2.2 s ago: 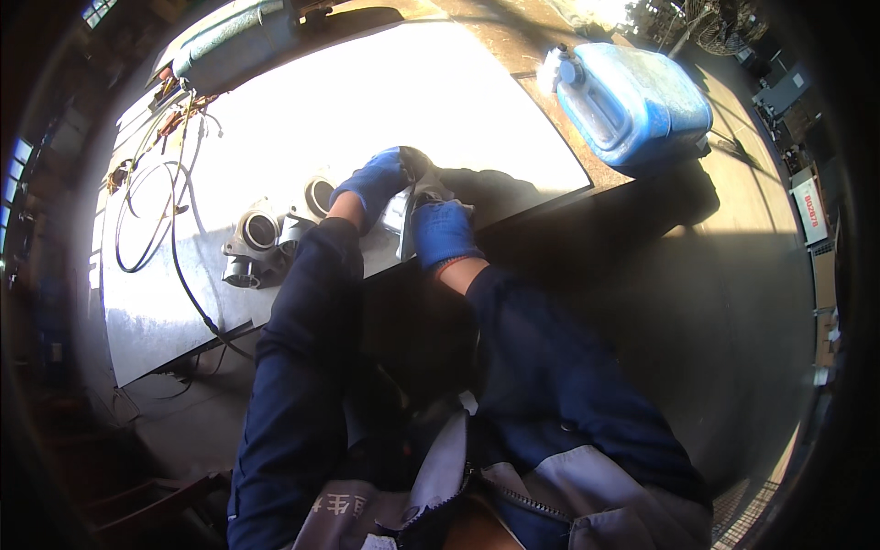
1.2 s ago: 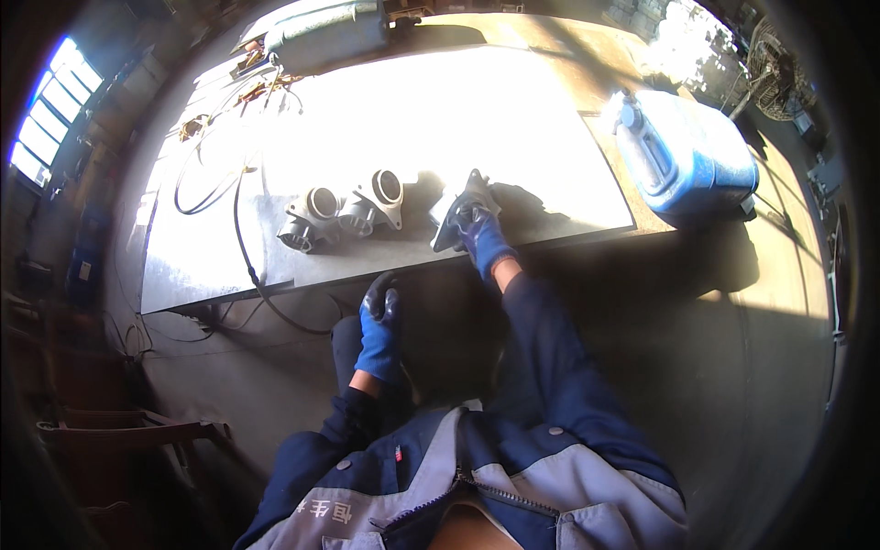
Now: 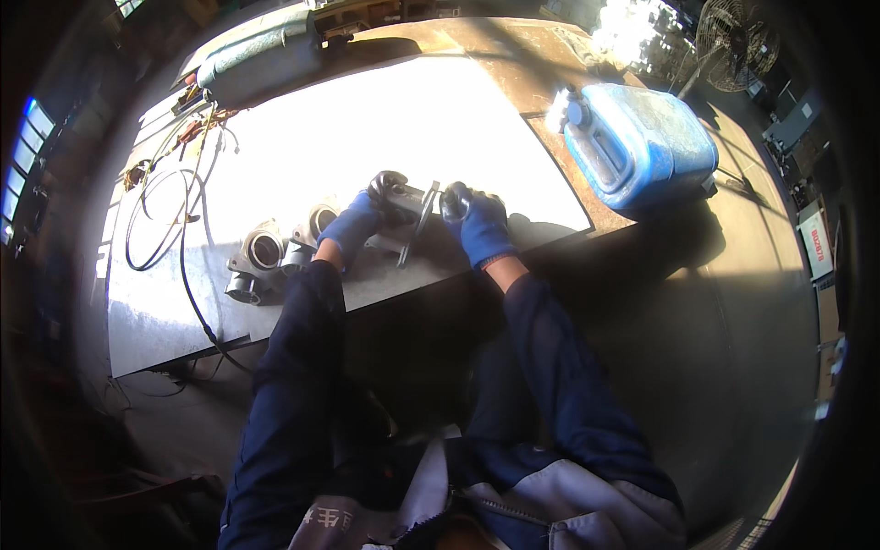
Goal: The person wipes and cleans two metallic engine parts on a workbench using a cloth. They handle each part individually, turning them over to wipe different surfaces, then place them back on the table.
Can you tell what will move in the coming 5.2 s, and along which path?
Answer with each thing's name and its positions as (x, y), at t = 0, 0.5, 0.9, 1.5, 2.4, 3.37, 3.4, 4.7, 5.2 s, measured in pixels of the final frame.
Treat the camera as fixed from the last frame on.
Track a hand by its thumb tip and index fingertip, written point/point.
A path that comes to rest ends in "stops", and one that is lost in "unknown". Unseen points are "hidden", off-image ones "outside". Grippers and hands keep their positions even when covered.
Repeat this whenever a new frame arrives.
flanged metal engine housing: (411, 213) (403, 210) (396, 213) (390, 215) (404, 239) (417, 239) stops
left hand: (403, 215)/(406, 188) (396, 213)/(395, 195) (392, 204)/(392, 191) (370, 203)/(370, 202) (390, 201)/(395, 188) (386, 251)/(390, 238) (388, 248)/(392, 236) (388, 244)/(390, 235) (381, 242)/(386, 232)
right hand: (450, 199)/(458, 197) (436, 198)/(443, 193) (427, 216)/(429, 212) (418, 254)/(419, 260) (421, 232)/(419, 234) (437, 273)/(444, 273) (436, 267)/(443, 267) (441, 253)/(445, 255) (455, 275)/(457, 276)

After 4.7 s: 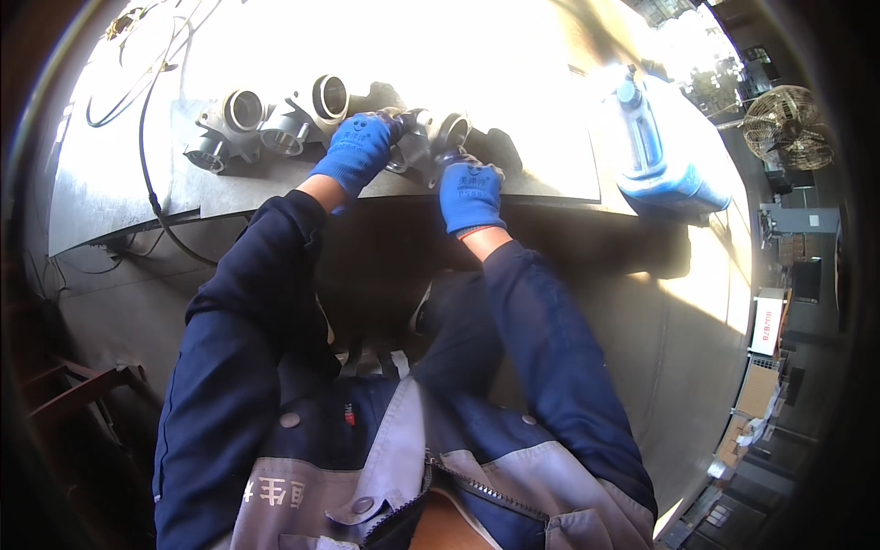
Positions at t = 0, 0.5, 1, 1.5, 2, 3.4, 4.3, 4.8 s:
flanged metal engine housing: (429, 143) (440, 143) (447, 140) (457, 136) (461, 130) (451, 145) (413, 40) (408, 75)
flanged metal engine housing: (227, 129) (227, 129) (227, 129) (227, 129) (227, 129) (227, 129) (238, 127) (214, 290)
left hand: (394, 136)/(398, 127) (386, 133)/(394, 123) (390, 129)/(388, 123) (389, 138)/(383, 131) (399, 138)/(391, 132) (293, 155)/(275, 115) (255, 112)/(244, 108) (199, 291)/(195, 293)
right hand: (448, 166)/(451, 169) (452, 194)/(452, 195) (486, 150)/(485, 150) (449, 184)/(450, 185) (486, 124)/(486, 124) (445, 134)/(465, 104) (431, 117)/(449, 90) (425, 129)/(432, 104)

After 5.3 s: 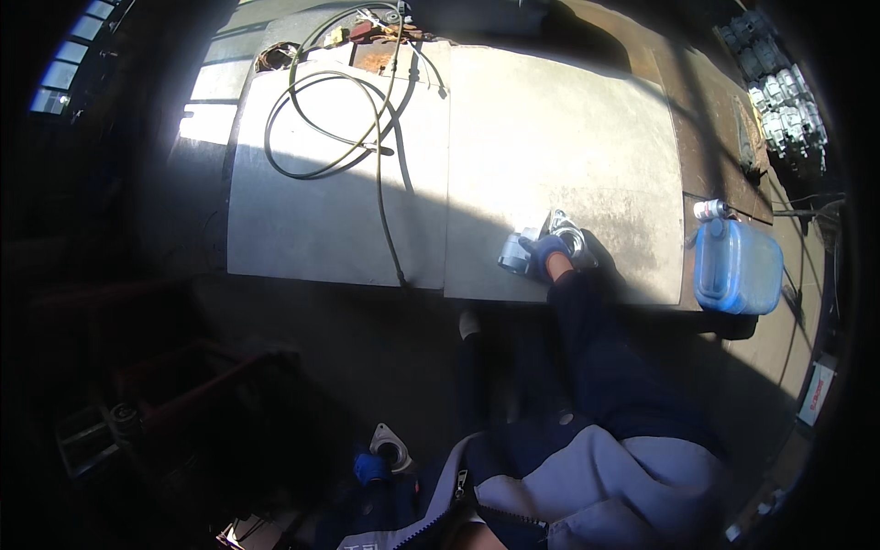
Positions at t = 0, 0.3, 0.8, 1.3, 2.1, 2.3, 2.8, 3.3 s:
flanged metal engine housing: (568, 242) (568, 242) (568, 242) (568, 242) (575, 194) (560, 215) (562, 239) (558, 235)
flanged metal engine housing: (523, 252) (522, 254) (524, 251) (512, 257) (557, 272) stops
flanged metal engine housing: (389, 451) (417, 468) (414, 469) (412, 470) (450, 493) (450, 493) (451, 492) (481, 472)
left hand: (385, 451)/(372, 453) (408, 435)/(400, 442) (407, 381)/(399, 389) (417, 465)/(410, 471) (443, 493)/(439, 498) (445, 495)/(442, 500) (448, 501)/(443, 506) (479, 488)/(480, 490)
right hand: (521, 239)/(541, 247) (510, 247)/(525, 249) (518, 247)/(527, 243) (512, 260)/(520, 255) (580, 215)/(580, 205) (568, 225)/(565, 217) (584, 262)/(574, 252) (572, 246)/(576, 241)

